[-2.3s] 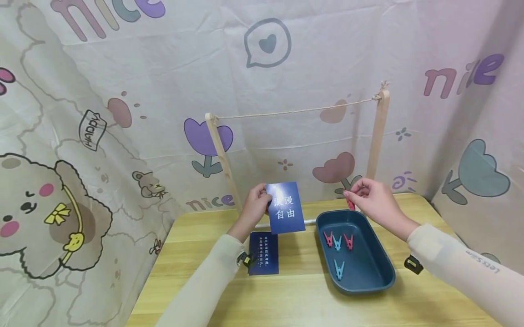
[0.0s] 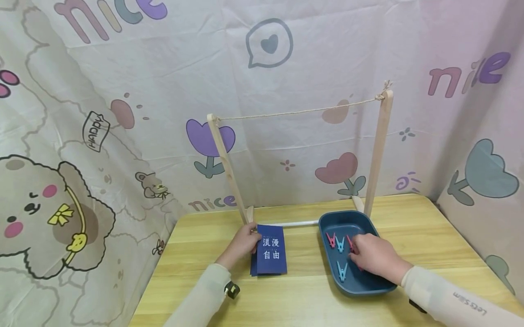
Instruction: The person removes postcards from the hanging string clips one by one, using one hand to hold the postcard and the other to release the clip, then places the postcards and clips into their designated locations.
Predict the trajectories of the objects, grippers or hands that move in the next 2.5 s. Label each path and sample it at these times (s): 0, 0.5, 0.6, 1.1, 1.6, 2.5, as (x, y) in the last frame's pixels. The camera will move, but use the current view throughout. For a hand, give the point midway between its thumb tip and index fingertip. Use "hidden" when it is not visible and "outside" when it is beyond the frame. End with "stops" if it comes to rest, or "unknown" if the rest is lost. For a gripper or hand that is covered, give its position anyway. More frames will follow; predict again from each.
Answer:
left hand: (255, 238) (255, 242) (255, 243) (253, 243) (252, 243) (260, 254)

